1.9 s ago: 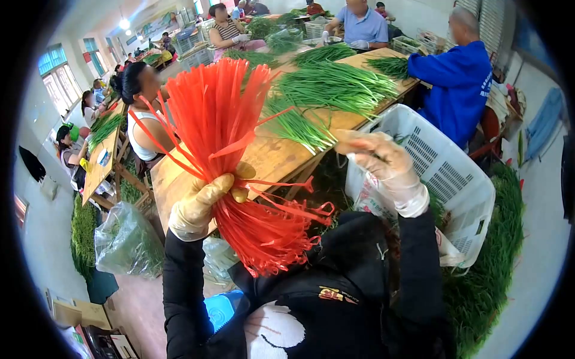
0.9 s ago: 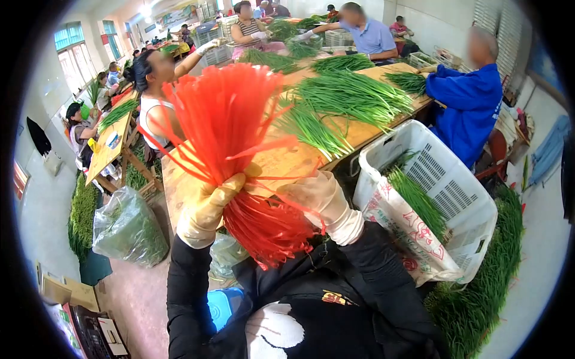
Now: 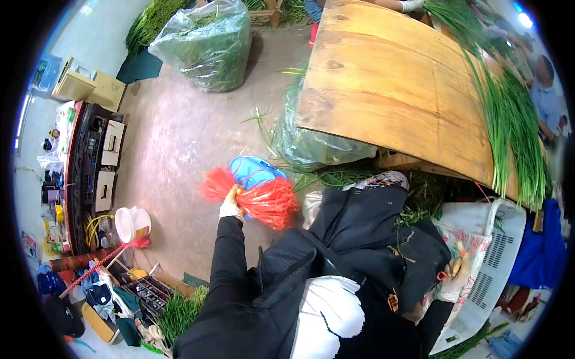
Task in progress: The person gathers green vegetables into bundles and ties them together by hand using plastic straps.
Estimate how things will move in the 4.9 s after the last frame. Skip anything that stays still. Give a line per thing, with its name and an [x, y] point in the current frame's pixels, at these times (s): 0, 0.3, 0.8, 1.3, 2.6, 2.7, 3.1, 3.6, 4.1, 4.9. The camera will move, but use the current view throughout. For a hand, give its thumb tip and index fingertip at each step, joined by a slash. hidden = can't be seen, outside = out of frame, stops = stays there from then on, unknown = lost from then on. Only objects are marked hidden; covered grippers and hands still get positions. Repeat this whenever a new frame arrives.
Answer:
bundle of red plastic straps: [247, 197] [245, 190] [254, 186] [283, 191] stops
single red plastic strap: [444, 276] [449, 222] [433, 108] [436, 99] [419, 110] stops
bunch of green chives: [497, 121] [497, 121] [497, 121] [497, 121] [497, 121] [497, 121] [497, 121] [501, 124] [498, 116] [509, 148]
left hand: [231, 185]/[235, 188] [234, 183]/[241, 183] [215, 160]/[214, 161] [428, 139]/[433, 83] [406, 125]/[401, 90] [401, 125]/[398, 90] [496, 164]/[508, 129] [503, 175]/[509, 143] [506, 147]/[504, 148] [509, 174]/[502, 174]
right hand: [468, 253]/[459, 245] [485, 251]/[479, 240] [440, 99]/[420, 89] [470, 155]/[482, 133] [453, 148]/[457, 120] [458, 147]/[464, 118] [527, 204]/[530, 203] [540, 194]/[556, 203] [536, 187]/[544, 185] [503, 196]/[513, 190]

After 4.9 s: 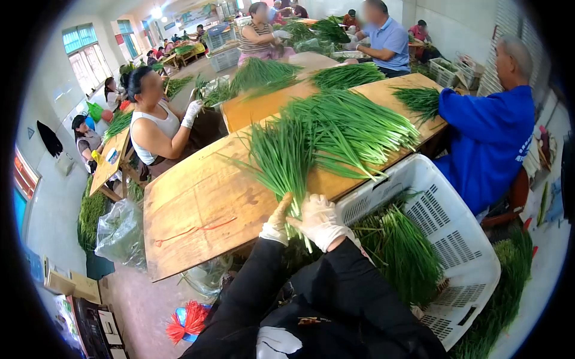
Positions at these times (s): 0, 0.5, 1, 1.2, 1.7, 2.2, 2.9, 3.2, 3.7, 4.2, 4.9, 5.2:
bunch of green chives: [286, 171] [278, 175] [249, 177] [271, 189] [305, 167] [212, 68] [210, 106] [201, 139] [183, 154] [199, 157] [250, 168] [273, 194]
left hand: [288, 195]/[301, 194] [276, 200]/[290, 198] [246, 218]/[270, 211] [276, 229]/[289, 229] [316, 257]/[292, 218] [279, 144]/[266, 109] [250, 143]/[244, 132] [232, 150]/[230, 135] [227, 169]/[224, 150] [224, 177]/[229, 165] [246, 161]/[257, 161] [262, 196]/[264, 189]
right hand: [290, 220]/[311, 196] [336, 173]/[339, 151] [343, 153]/[352, 137] [301, 204]/[302, 213] [295, 216]/[294, 212] [248, 183]/[273, 114] [246, 193]/[250, 134] [265, 225]/[271, 172] [251, 205]/[250, 182] [261, 202]/[246, 196] [265, 236]/[260, 238] [280, 238]/[269, 240]

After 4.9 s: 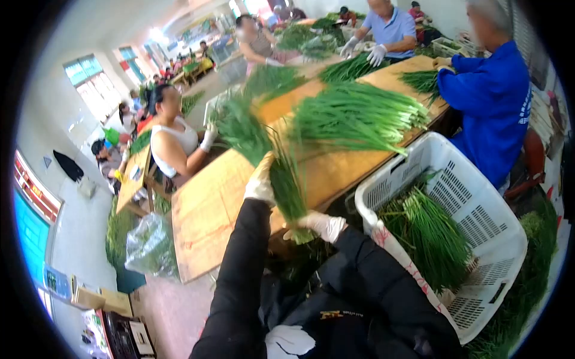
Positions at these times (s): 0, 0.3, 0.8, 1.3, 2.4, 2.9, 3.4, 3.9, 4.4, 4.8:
single red plastic strap: [211, 233] [211, 233] [211, 233] [211, 233] [211, 233] [211, 233] [211, 234] [220, 227] [237, 218] [237, 218]
bunch of green chives: [270, 162] [294, 185] [285, 204] [283, 202] [201, 155] [197, 212] [207, 222] [204, 217] stops
left hand: [266, 155]/[275, 154] [284, 186]/[285, 180] [309, 246]/[305, 239] [307, 247]/[304, 238] [236, 211]/[202, 198] [224, 247]/[198, 247] [195, 245]/[193, 240] [200, 236]/[189, 224] [222, 246]/[192, 222] [231, 243]/[206, 221]
right hand: [290, 222]/[286, 226] [305, 224]/[294, 228] [297, 268]/[292, 265] [310, 228]/[308, 232] [201, 211]/[206, 203] [201, 234]/[224, 218] [247, 222]/[246, 219] [236, 218]/[239, 212] [234, 239]/[236, 244] [224, 213]/[225, 217]

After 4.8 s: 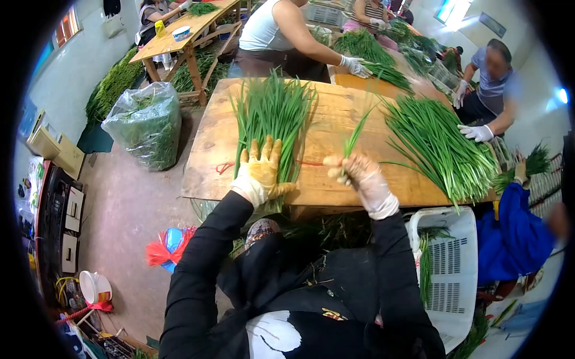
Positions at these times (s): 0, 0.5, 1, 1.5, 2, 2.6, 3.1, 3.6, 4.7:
bunch of green chives: hidden hidden hidden hidden [436, 163] [417, 147] [401, 143] [379, 136] [455, 98]
left hand: [292, 186]/[277, 141] [222, 136]/[230, 128] [284, 165]/[279, 136] [332, 156]/[331, 126] [418, 195]/[413, 200] [426, 174]/[412, 171] [398, 187]/[392, 134] [374, 160]/[359, 125] [442, 154]/[428, 107]
right hand: [346, 161]/[335, 163] [267, 155]/[263, 167] [269, 192]/[269, 208] [444, 183]/[465, 180] [454, 196]/[463, 191] [404, 184]/[404, 183] [376, 195]/[374, 191] [449, 182]/[450, 168] [451, 130]/[449, 100]

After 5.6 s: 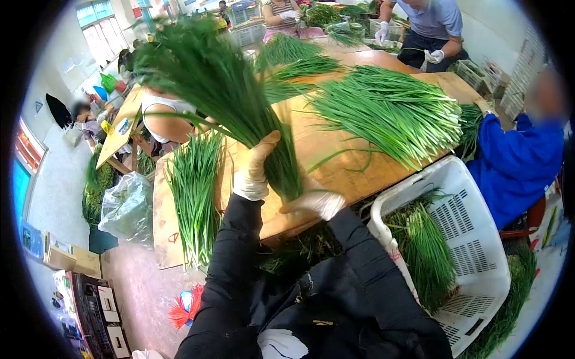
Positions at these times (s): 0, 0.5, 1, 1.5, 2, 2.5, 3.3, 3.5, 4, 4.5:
bunch of green chives: [238, 103] [254, 102] [313, 175] [302, 185] [306, 177] [291, 193] [293, 189] [291, 195] [293, 192] [286, 195]
left hand: [278, 137]/[280, 130] [273, 127]/[276, 117] [279, 211]/[298, 210] [323, 250]/[314, 235] [303, 252]/[292, 230] [316, 248]/[321, 241] [322, 248]/[319, 236] [303, 243]/[317, 235] [293, 224]/[315, 230] [306, 246]/[317, 242]
right hand: [285, 205]/[288, 164] [279, 201]/[282, 173] [318, 225]/[303, 221] [311, 234]/[306, 221] [308, 227]/[295, 220] [327, 204]/[333, 210] [303, 244]/[300, 235] [309, 242]/[308, 235] [343, 298]/[329, 294] [335, 264]/[320, 267]

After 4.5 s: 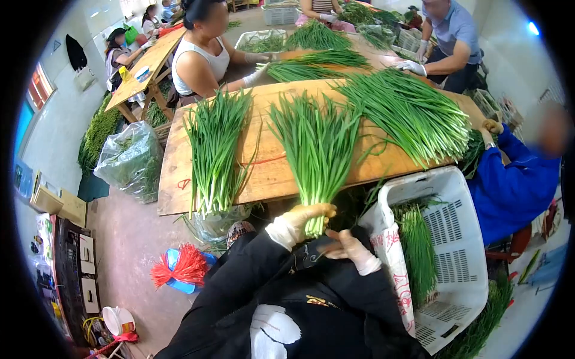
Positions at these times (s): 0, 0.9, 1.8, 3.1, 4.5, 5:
bunch of green chives: [216, 150] [216, 150] [213, 155] [222, 137] [214, 149] [214, 149]
bunch of green chives: [316, 157] [235, 126] [245, 145] [226, 139] [220, 145] [220, 145]
bunch of green chives: hidden hidden hidden [400, 128] [350, 114] [308, 124]
left hand: [327, 207]/[334, 207] [188, 149]/[185, 121] [228, 173]/[202, 142] [255, 193]/[240, 134] [362, 137]/[358, 148] [315, 161]/[321, 162]
right hand: [347, 231]/[327, 236] [192, 106]/[185, 104] [220, 103]/[226, 85] [414, 163]/[437, 146] [355, 139]/[349, 132] [337, 142]/[334, 147]

